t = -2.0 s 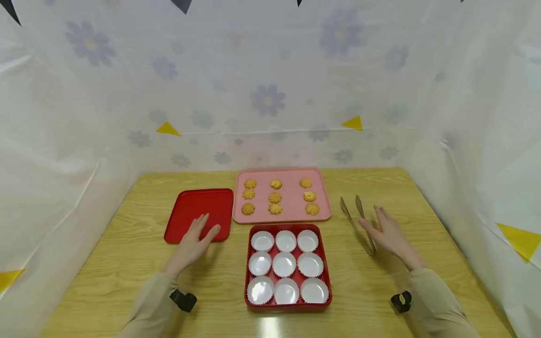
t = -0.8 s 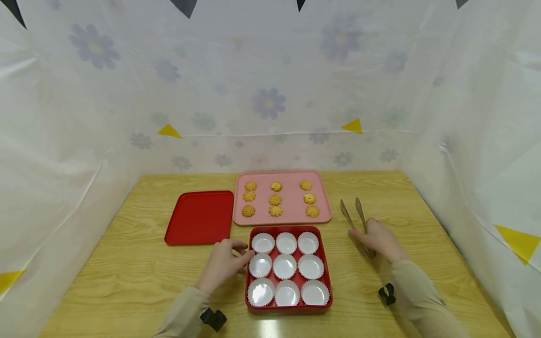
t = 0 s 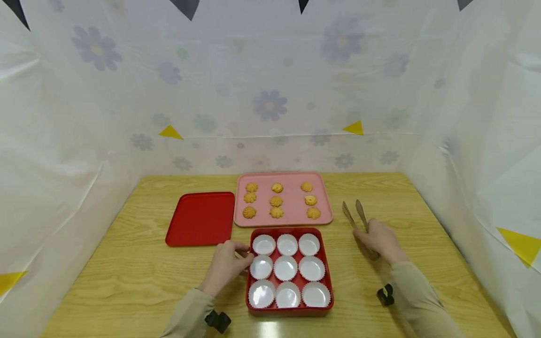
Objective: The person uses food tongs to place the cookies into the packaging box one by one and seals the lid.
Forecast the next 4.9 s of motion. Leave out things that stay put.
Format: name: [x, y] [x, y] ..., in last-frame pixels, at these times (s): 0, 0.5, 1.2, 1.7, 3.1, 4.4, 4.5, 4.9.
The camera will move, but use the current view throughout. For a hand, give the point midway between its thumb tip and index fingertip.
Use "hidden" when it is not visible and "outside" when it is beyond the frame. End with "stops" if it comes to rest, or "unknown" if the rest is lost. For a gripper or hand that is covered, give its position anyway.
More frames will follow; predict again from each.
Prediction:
metal food tongs: [361, 229] [361, 221] [339, 220] [333, 221] [327, 221] [324, 214] [321, 214] [303, 222]
round golden cookie: [314, 213] [314, 213] [314, 213] [314, 213] [313, 212] [307, 203] [303, 203] [284, 213]
right hand: [364, 235] [363, 229] [346, 229] [339, 232] [333, 231] [328, 221] [325, 222] [312, 233]

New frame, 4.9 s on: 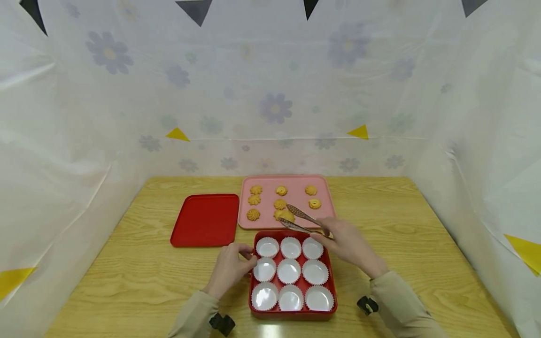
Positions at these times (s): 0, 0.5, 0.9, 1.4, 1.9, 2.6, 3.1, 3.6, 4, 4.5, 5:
metal food tongs: [307, 224] [297, 239] [293, 243] [290, 243] stops
round golden cookie: [287, 216] [274, 238] [271, 244] [269, 245] [270, 245] [267, 245] [270, 246] [269, 246] [269, 247] stops
right hand: [316, 236] [302, 246] stops

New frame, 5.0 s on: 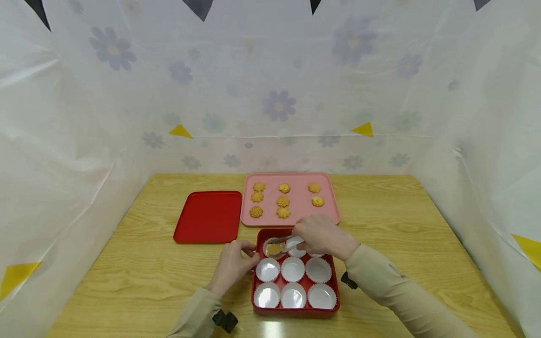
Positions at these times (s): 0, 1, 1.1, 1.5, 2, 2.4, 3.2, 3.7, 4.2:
metal food tongs: [292, 243] [289, 238] [288, 238] [289, 241] [306, 224] [334, 209] stops
right hand: [302, 246] [300, 240] [299, 240] [299, 244] [313, 230] [338, 215] [336, 216] [335, 216] [336, 211]

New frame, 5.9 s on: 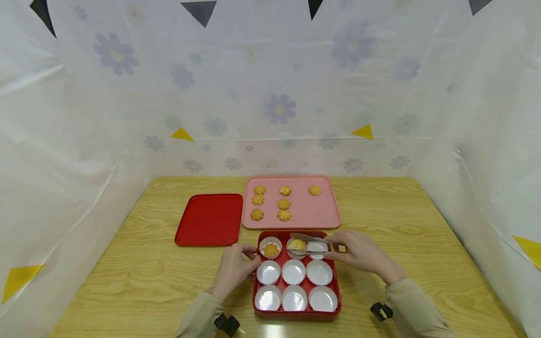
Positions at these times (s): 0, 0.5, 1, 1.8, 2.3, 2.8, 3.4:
metal food tongs: [320, 246] [322, 243] [335, 229] [347, 217] [342, 212] [337, 197] [330, 190]
right hand: [325, 252] [327, 250] [340, 236] [352, 223] [346, 220] [342, 204] [333, 194]

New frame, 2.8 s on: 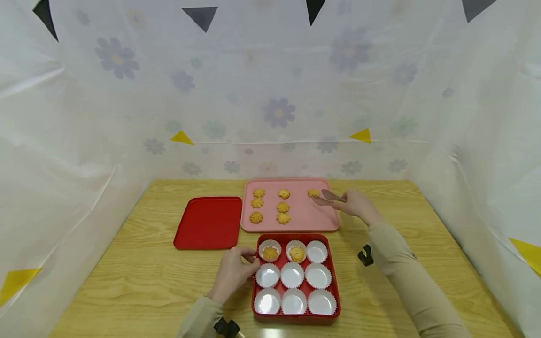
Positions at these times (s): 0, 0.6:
right hand: [341, 207] [332, 197]

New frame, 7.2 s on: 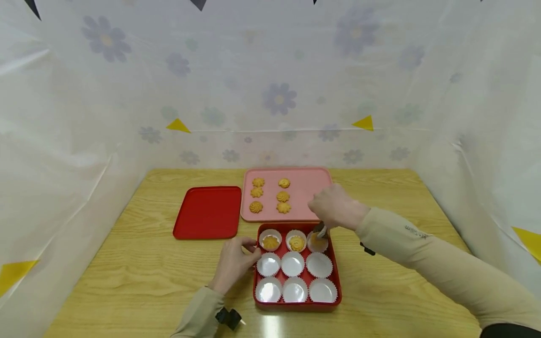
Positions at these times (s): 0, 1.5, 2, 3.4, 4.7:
metal food tongs: [323, 229] [323, 238] [321, 235] [301, 209] [300, 208]
right hand: [330, 214] [337, 233] [339, 233] [309, 215] [307, 214]

